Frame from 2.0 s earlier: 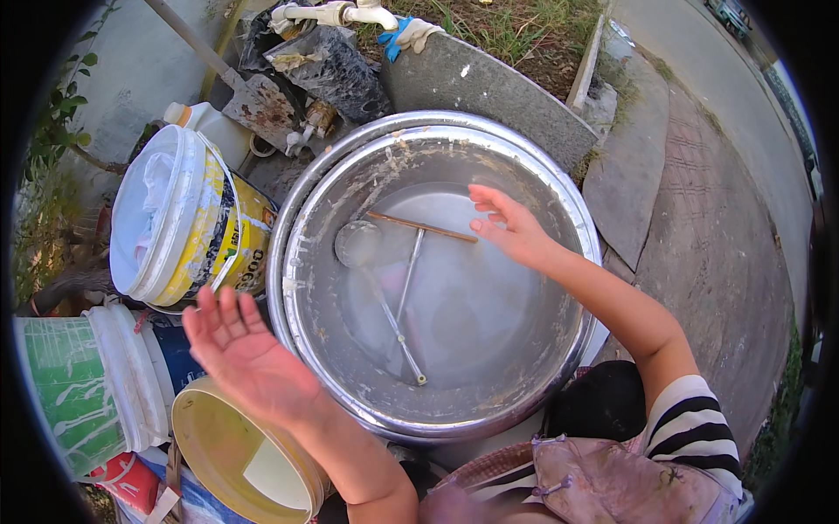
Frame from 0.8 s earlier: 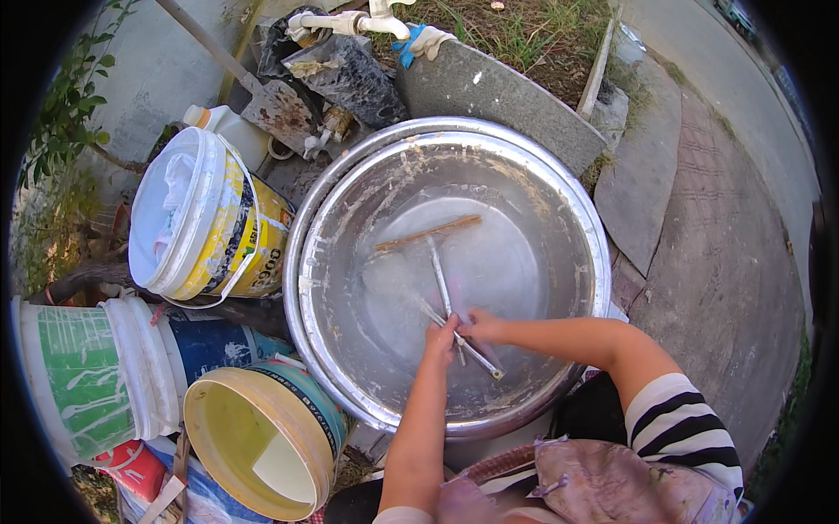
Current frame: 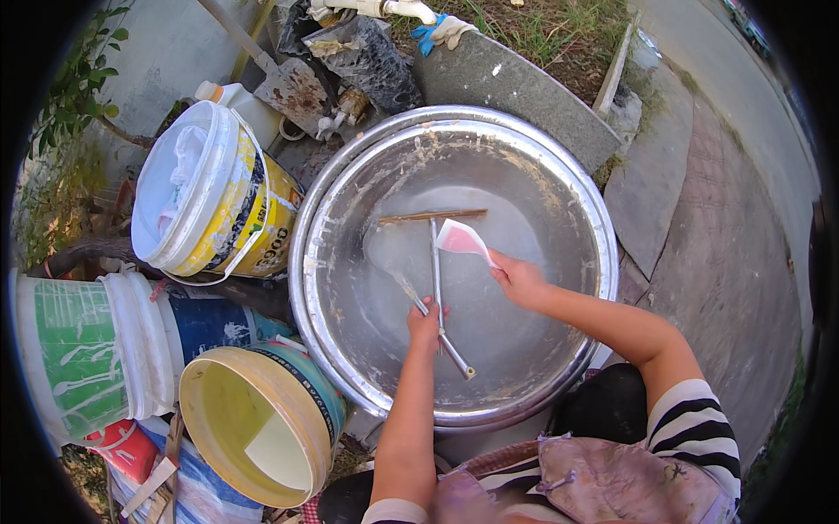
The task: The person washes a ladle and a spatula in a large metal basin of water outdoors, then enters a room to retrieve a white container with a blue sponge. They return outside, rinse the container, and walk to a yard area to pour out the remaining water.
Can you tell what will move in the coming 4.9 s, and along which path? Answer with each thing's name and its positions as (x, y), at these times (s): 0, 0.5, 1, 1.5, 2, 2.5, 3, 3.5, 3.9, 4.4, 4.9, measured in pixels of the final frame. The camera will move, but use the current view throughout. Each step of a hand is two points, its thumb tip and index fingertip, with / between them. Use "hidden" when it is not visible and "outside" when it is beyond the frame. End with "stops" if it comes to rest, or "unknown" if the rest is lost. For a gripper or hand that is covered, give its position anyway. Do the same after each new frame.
metal ladle: (413, 295) (425, 296) (462, 292) (410, 290) (410, 275) (432, 265) (448, 296) (487, 319) (492, 323) stops
pink spatula: (482, 254) (483, 235) (459, 266) (519, 240) (492, 234) (512, 251) (442, 192) (452, 203) (344, 297) (429, 247) (393, 264)
T-shaped spreader with wooden bar and metal handle: (435, 255) (430, 284) stops
left hand: (437, 305)/(429, 298) (443, 309)/(439, 311) (468, 305)/(465, 311) (442, 310)/(432, 311) (433, 305)/(426, 301) (447, 283)/(455, 292) (462, 319)/(458, 325) (499, 358)/(494, 356) (506, 355)/(500, 351) stops
right hand: (492, 281)/(483, 265) (490, 263)/(480, 242) (471, 293)/(457, 274) (511, 267)/(512, 260) (497, 262)/(498, 265) (509, 263)/(508, 270) (453, 207)/(456, 210) (466, 211)/(468, 217) (386, 276)/(389, 276) (453, 239)/(455, 240) (414, 262)/(421, 272)

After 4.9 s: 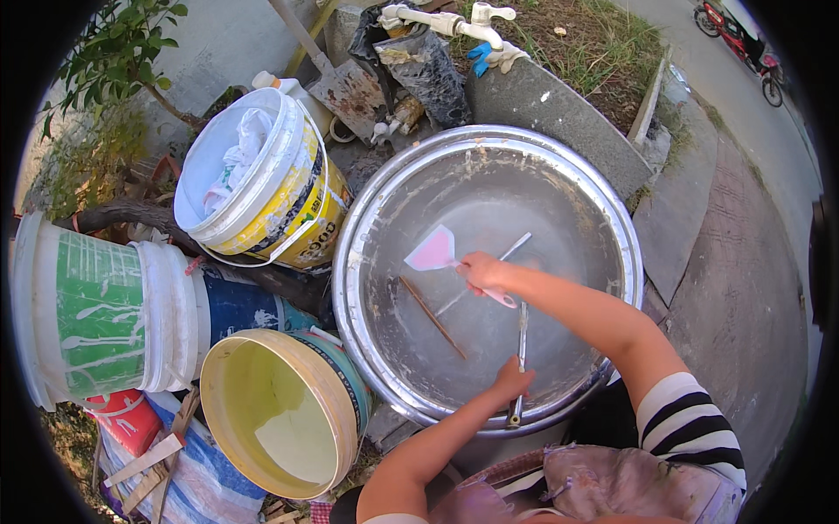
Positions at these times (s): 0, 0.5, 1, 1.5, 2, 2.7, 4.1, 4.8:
metal ladle: (523, 334) (516, 341) (489, 326) (516, 275) (551, 342) (423, 370) (374, 314) (412, 347)
pink spatula: (451, 262) (498, 190) (536, 324) (588, 263) (631, 243) (565, 291) (416, 308) (553, 253)
left hand: (532, 372)/(524, 362) (525, 372)/(517, 361) (486, 358)/(479, 346) (511, 301)/(502, 304) (508, 386)/(504, 370) (391, 423)/(385, 408) (380, 379)/(378, 365) (409, 392)/(411, 385)
right hand: (454, 270)/(459, 280) (502, 194)/(499, 203) (540, 317)/(536, 325) (594, 276)/(586, 273) (644, 261)/(632, 253) (596, 301)/(584, 294) (435, 307)/(428, 308) (552, 263)/(546, 257)

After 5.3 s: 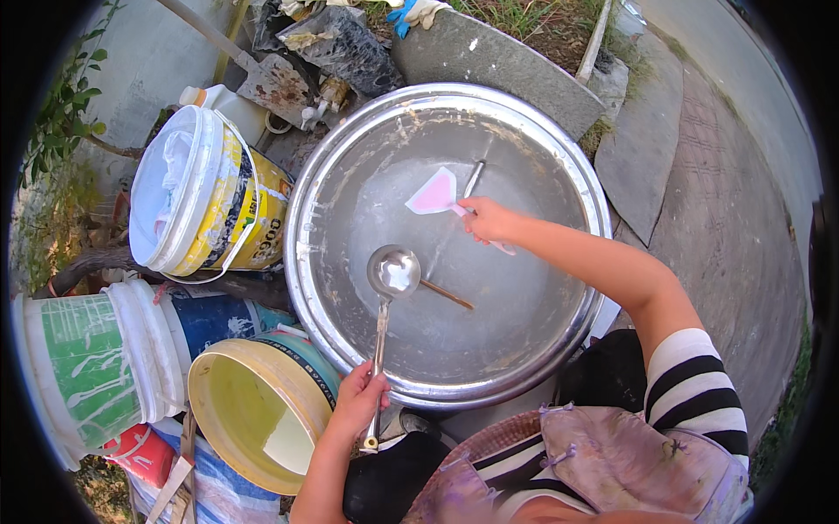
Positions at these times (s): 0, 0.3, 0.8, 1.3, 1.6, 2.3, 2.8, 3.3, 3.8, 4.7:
metal ladle: (381, 334) (388, 326) (423, 232) (387, 272) (441, 249) (401, 181) (495, 229) (491, 238) (479, 263) (442, 258)
pink spatula: (452, 206) (528, 268) (481, 159) (538, 244) (517, 246) (549, 202) (545, 269) (544, 266) (537, 270) (536, 297)
left hand: (384, 375)/(385, 363) (392, 354)/(396, 355) (426, 249)/(427, 254) (400, 295)/(400, 298) (441, 274)/(440, 278) (421, 210)/(404, 200) (505, 251)/(501, 253) (496, 279)/(480, 252) (479, 300)/(468, 274) (458, 267)/(464, 272)
right hand: (469, 222)/(458, 212) (533, 287)/(529, 288) (470, 179)/(467, 183) (526, 260)/(522, 262) (504, 252)/(502, 254) (516, 216)/(514, 223) (521, 277)/(517, 281) (526, 281)/(521, 282) (528, 284)/(525, 288) (473, 275)/(471, 277)

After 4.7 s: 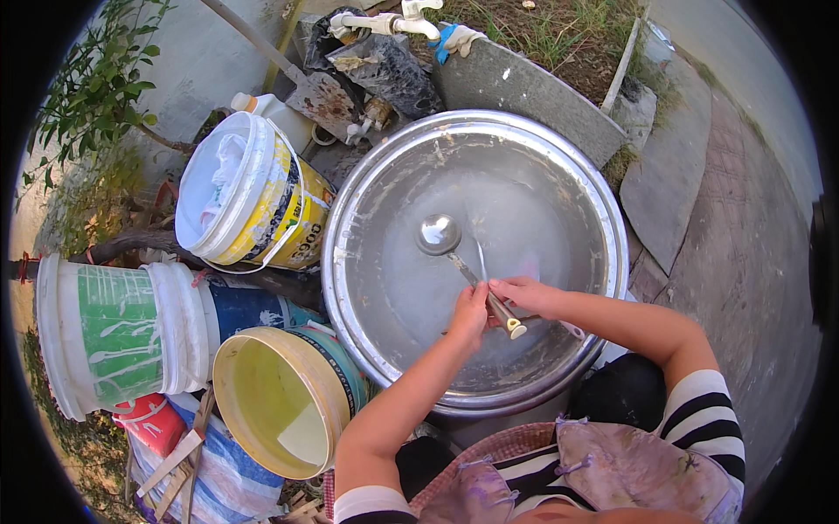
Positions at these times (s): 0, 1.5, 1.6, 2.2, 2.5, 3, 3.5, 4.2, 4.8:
metal ladle: (468, 274) (460, 203) (464, 202) (443, 213) (428, 246) (442, 209) (435, 151) (419, 168) (450, 196)
pink spatula: (544, 309) (482, 275) stops
left hand: (482, 283)/(488, 289) (428, 422)/(421, 387) (428, 422)/(421, 387) (425, 425)/(422, 390) (429, 424)/(426, 389) (428, 420)/(425, 386) (430, 420)/(427, 386) (436, 419)/(434, 385) (435, 419)/(435, 384)
right hand: (495, 291)/(494, 294) (468, 243)/(469, 213) (471, 240)/(476, 210) (452, 250)/(442, 223) (453, 275)/(438, 250) (456, 231)/(448, 207) (439, 182)/(438, 159) (425, 189)/(429, 172) (461, 218)/(463, 195)

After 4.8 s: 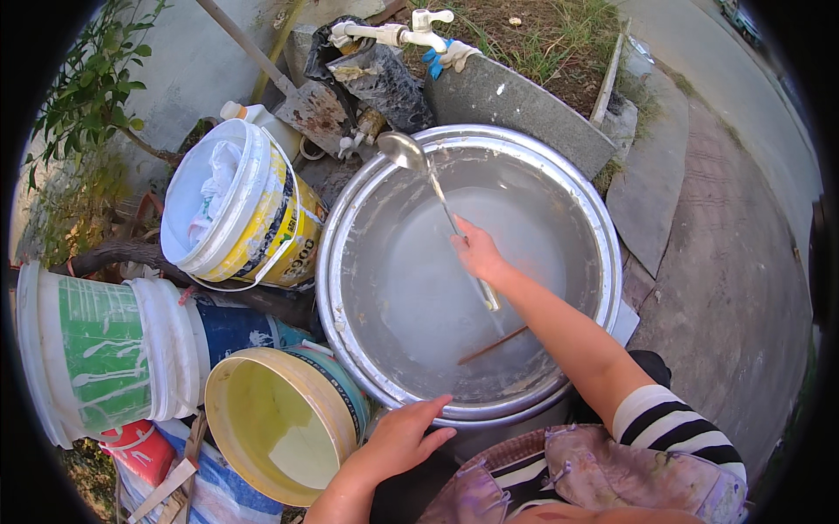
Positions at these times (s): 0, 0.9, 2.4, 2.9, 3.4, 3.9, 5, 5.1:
metal ladle: (446, 210) (500, 219) (437, 276) (442, 263) (459, 340) (428, 291) (454, 329) (465, 343)
left hand: (451, 433)/(447, 398) (450, 428)/(446, 394) (448, 441)/(446, 404) (451, 440)/(451, 404) (370, 390)/(352, 363) (356, 387)/(334, 361) (369, 390)/(354, 365) (367, 389)/(350, 366)
right hand: (458, 232)/(458, 208) (482, 250)/(493, 228) (449, 297)/(444, 275) (453, 297)/(446, 273) (502, 354)/(477, 342) (452, 332)/(437, 309) (484, 347)/(460, 330) (489, 352)/(463, 336)

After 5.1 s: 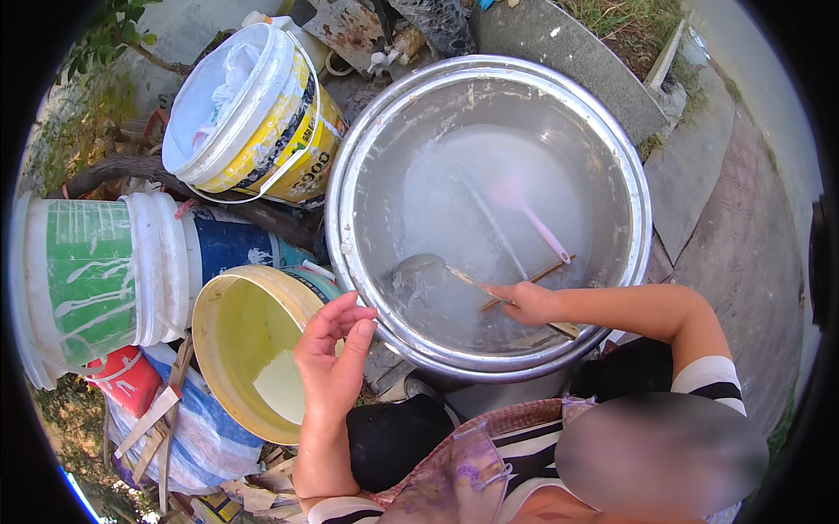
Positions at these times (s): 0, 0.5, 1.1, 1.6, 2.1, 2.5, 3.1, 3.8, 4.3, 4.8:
metal ladle: (477, 286) (536, 305) (613, 280) (635, 225) (620, 296) (639, 252) (598, 300) (653, 250) (627, 174) (615, 131)
left hand: (369, 323)/(354, 293) (385, 325)/(374, 294) (400, 326)/(393, 297) (420, 332)/(415, 301) (419, 334)/(413, 304) (419, 337)/(414, 306) (418, 338)/(413, 306) (418, 335)/(414, 304) (412, 338)/(407, 308) (417, 336)/(413, 305)
right hand: (500, 299)/(476, 278) (589, 316)/(557, 306) (650, 285)/(636, 278) (668, 247)/(656, 241) (648, 305)/(636, 299) (658, 280)/(650, 275) (620, 308)/(611, 307) (670, 259)/(654, 253) (641, 176)/(631, 167) (645, 165)/(641, 160)

